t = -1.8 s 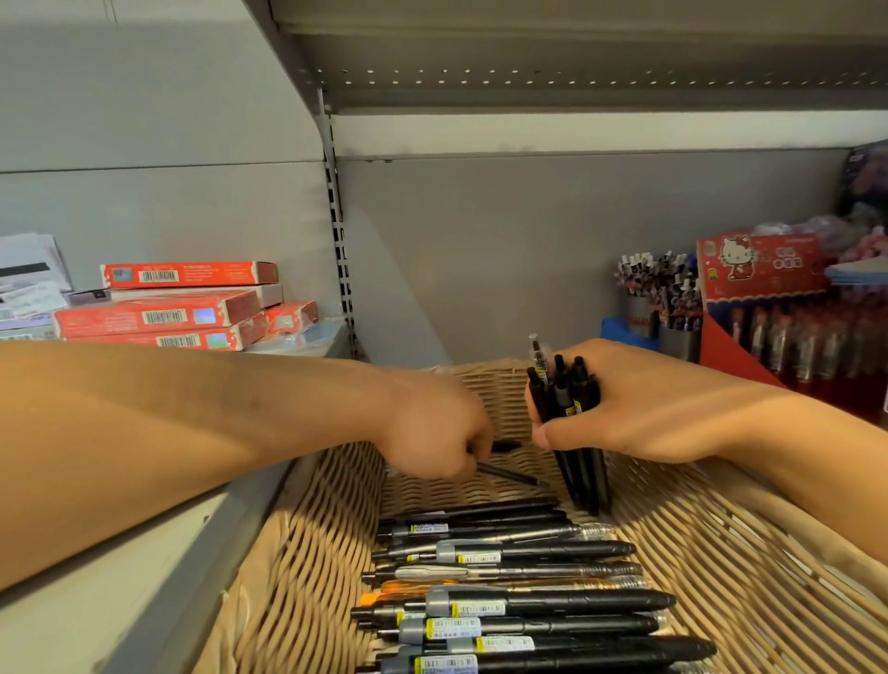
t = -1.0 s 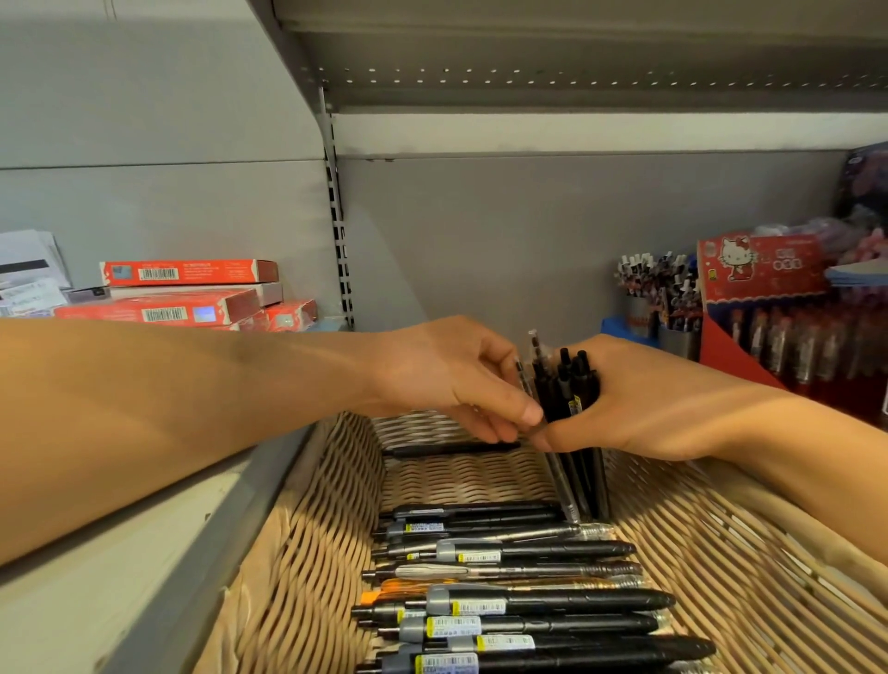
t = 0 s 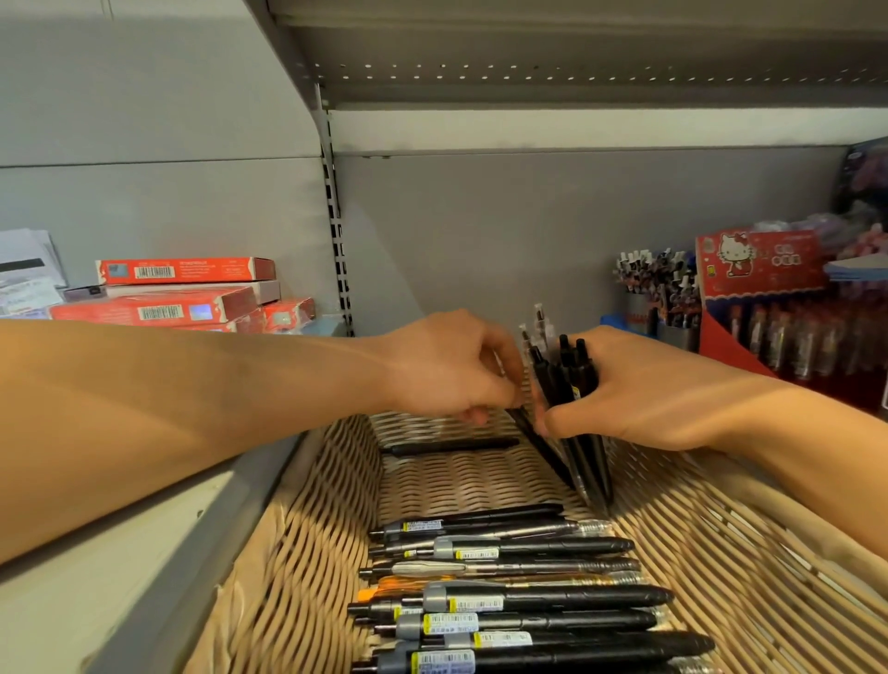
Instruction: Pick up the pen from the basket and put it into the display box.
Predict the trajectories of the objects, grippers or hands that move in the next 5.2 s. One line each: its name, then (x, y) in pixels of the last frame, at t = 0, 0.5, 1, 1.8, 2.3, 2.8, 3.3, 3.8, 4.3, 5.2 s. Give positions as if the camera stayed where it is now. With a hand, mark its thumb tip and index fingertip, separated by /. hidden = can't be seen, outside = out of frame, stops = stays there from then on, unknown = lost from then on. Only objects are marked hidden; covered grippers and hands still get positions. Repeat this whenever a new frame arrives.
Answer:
bunch of pens: (574, 413) (581, 389) (318, 223) outside hidden hidden hidden hidden hidden hidden
black pen: (531, 435) (557, 400) hidden hidden hidden hidden hidden hidden hidden hidden
left hand: (526, 396)/(523, 388) (543, 351)/(557, 305) (366, 33)/outside outside unknown
right hand: (530, 421)/(541, 415) (529, 388)/(512, 356) (218, 156)/(186, 111) outside unknown

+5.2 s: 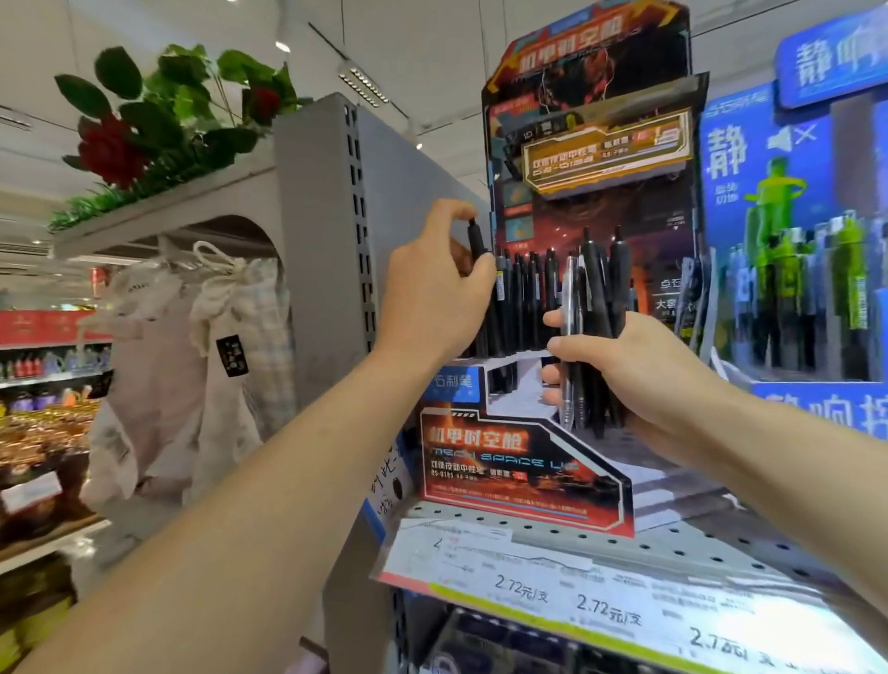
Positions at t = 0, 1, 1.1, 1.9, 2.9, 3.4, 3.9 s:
clear pen: (569, 338) (553, 336) (551, 337) (447, 282) (455, 308) hidden hidden
black pen: hidden hidden hidden hidden (560, 333) (546, 332) (463, 263)
left hand: (484, 247)/(476, 209) (480, 285)/(494, 223) (474, 269)/(478, 214) (442, 227)/(425, 178) (456, 284)/(455, 241) (501, 261)/(494, 218) (450, 225)/(416, 157)
right hand: (547, 339)/(540, 319) (543, 345)/(539, 337) (544, 346)/(537, 329) (544, 348)/(534, 322) (543, 344)/(536, 334) (538, 353)/(534, 347) (556, 323)/(545, 316)

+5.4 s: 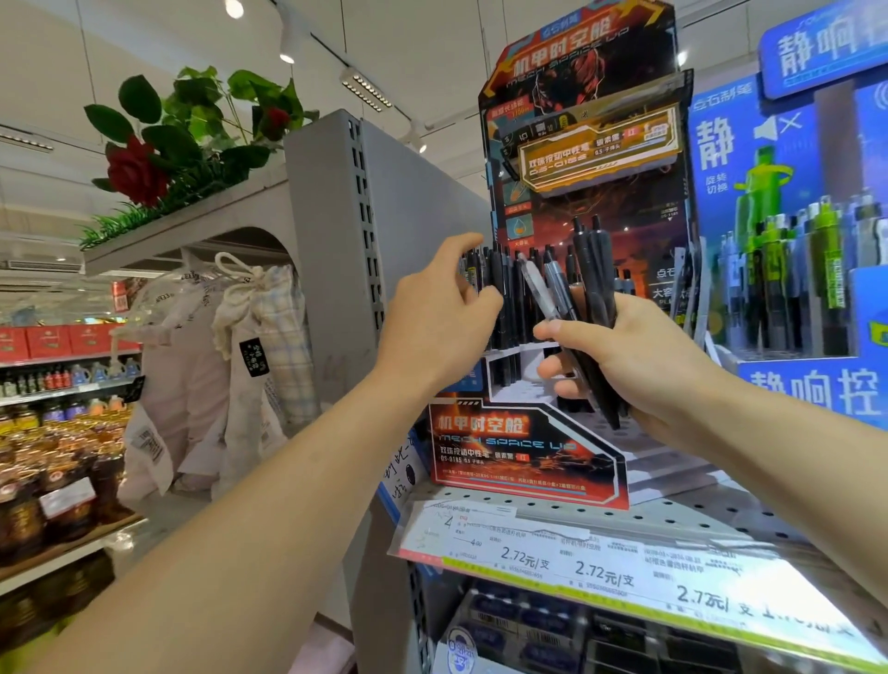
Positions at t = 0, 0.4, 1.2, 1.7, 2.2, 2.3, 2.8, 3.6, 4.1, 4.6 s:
bunch of pens: (586, 320) (584, 317) (594, 320) (591, 323) (581, 326) (583, 325) (591, 317) (589, 333) (581, 339) (574, 330)
clear pen: (554, 324) (547, 327) (475, 285) (490, 301) hidden hidden hidden (491, 301) stops
black pen: hidden hidden hidden hidden (557, 326) (559, 325) (527, 314) (430, 287) (445, 299) hidden
left hand: (487, 283)/(482, 228) (525, 265)/(511, 226) (464, 233)/(455, 195) (486, 280)/(491, 225) (538, 273)/(535, 255) (547, 276)/(543, 266) (494, 258)/(489, 249) (418, 229)/(402, 198) (453, 298)/(451, 230) (481, 263)/(462, 223)
right hand: (538, 319)/(537, 312) (537, 317)/(529, 291) (553, 313)/(563, 314) (551, 317)/(547, 309) (525, 332)/(522, 330) (526, 334)/(523, 330) (535, 311)/(528, 319) (542, 316)/(538, 310) (547, 331)/(520, 327) (529, 322)/(520, 335)

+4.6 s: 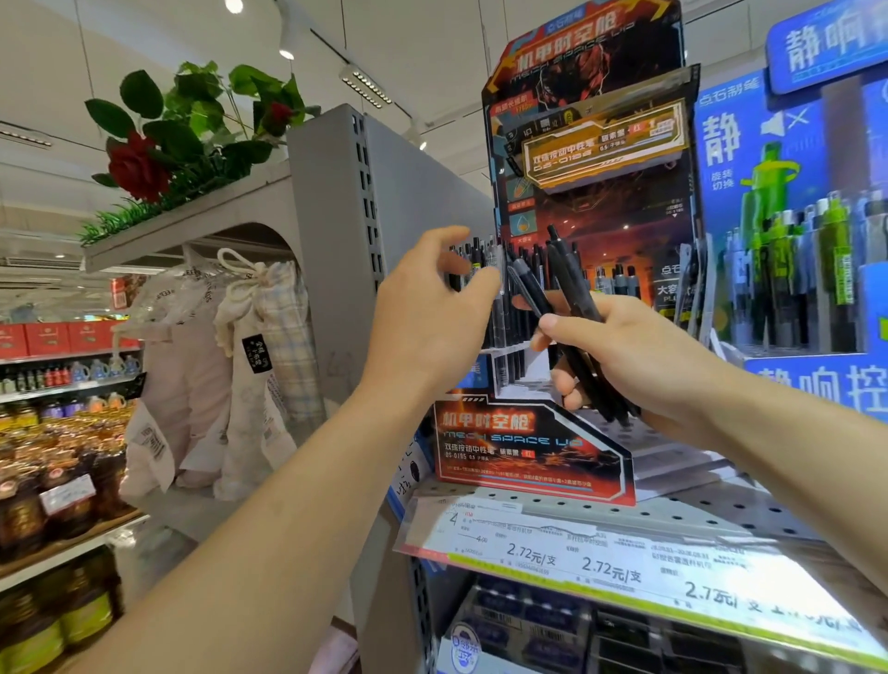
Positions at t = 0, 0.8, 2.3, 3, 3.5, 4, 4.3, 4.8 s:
black pen: (552, 331) (432, 280) (455, 294) (448, 278) hidden hidden hidden hidden
black pen: hidden hidden hidden (553, 330) (459, 269) (475, 274) (482, 293) hidden
black pen: hidden hidden hidden hidden hidden (540, 348) (535, 358) (528, 324)
left hand: (487, 259)/(468, 218) (397, 225)/(379, 192) (468, 264)/(471, 223) (532, 284)/(528, 272) (407, 223)/(403, 199) (461, 219)/(466, 186) (479, 272)/(489, 221) (489, 245)/(491, 225)
right hand: (534, 319)/(525, 332) (537, 315)/(514, 320) (543, 334)/(518, 325) (532, 326)/(544, 362) (546, 311)/(521, 311) (500, 416)/(499, 330) (507, 423)/(498, 312) (514, 345)/(503, 344)

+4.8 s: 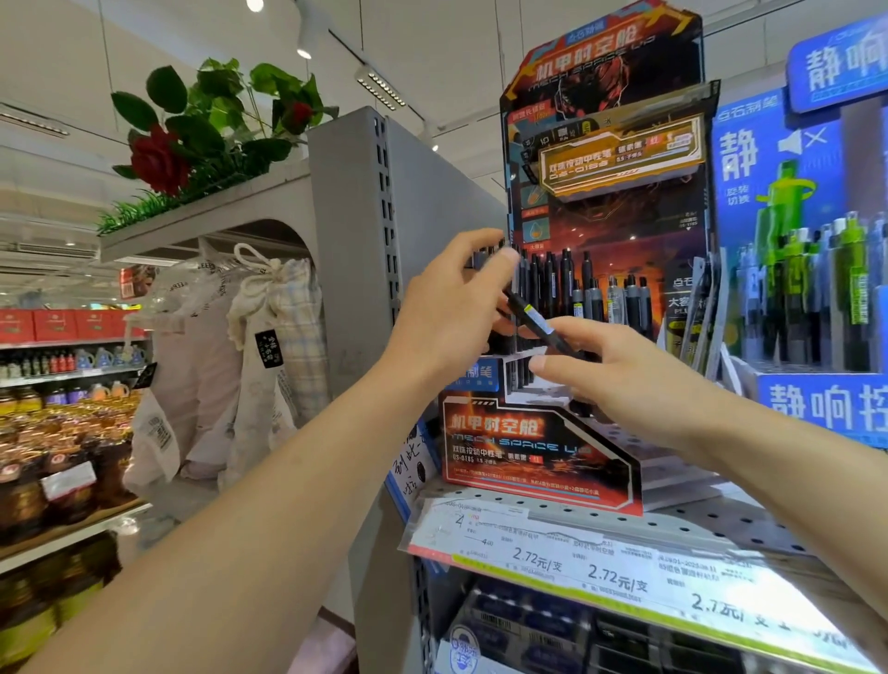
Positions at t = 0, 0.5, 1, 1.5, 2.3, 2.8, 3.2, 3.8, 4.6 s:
black pen: (544, 331) (445, 286) (430, 281) (463, 290) (515, 338) hidden hidden hidden hidden
left hand: (506, 251)/(508, 231) (408, 227)/(388, 207) (405, 209)/(401, 179) (468, 287)/(472, 237) outside unknown
right hand: (527, 351)/(516, 349) (507, 424)/(504, 313) (515, 439)/(494, 335) (511, 441)/(494, 331) outside unknown

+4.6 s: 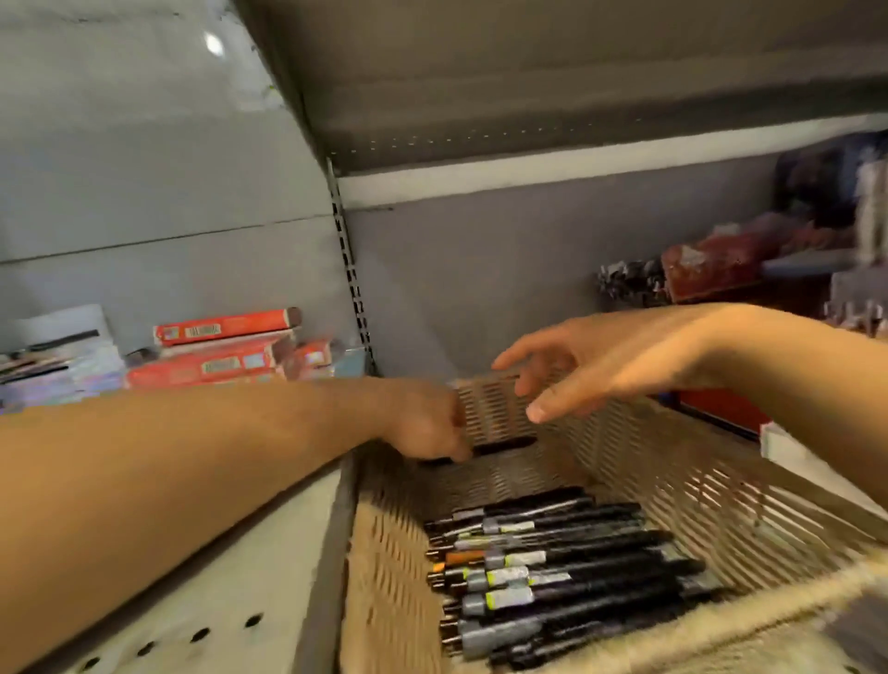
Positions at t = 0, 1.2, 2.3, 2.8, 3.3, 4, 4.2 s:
black pen: (479, 450) (546, 402) (557, 415) hidden hidden hidden hidden
black pen with gray collar: (506, 507) (506, 502) (529, 401) (547, 410) hidden hidden hidden
black pen: hidden hidden (508, 504) (508, 504) (511, 474) (554, 418) (547, 412)
left hand: (472, 454)/(464, 446) (480, 500)/(476, 500) (529, 387)/(521, 385) (489, 488)/(489, 489) (482, 475)/(470, 480) (518, 405)/(515, 400) (513, 505)/(507, 507)
right hand: (521, 416)/(484, 367) (527, 403)/(522, 404) (524, 404)/(541, 409) (527, 402)/(538, 408) (528, 413)/(521, 414) (525, 413)/(528, 410) (522, 409)/(531, 410)

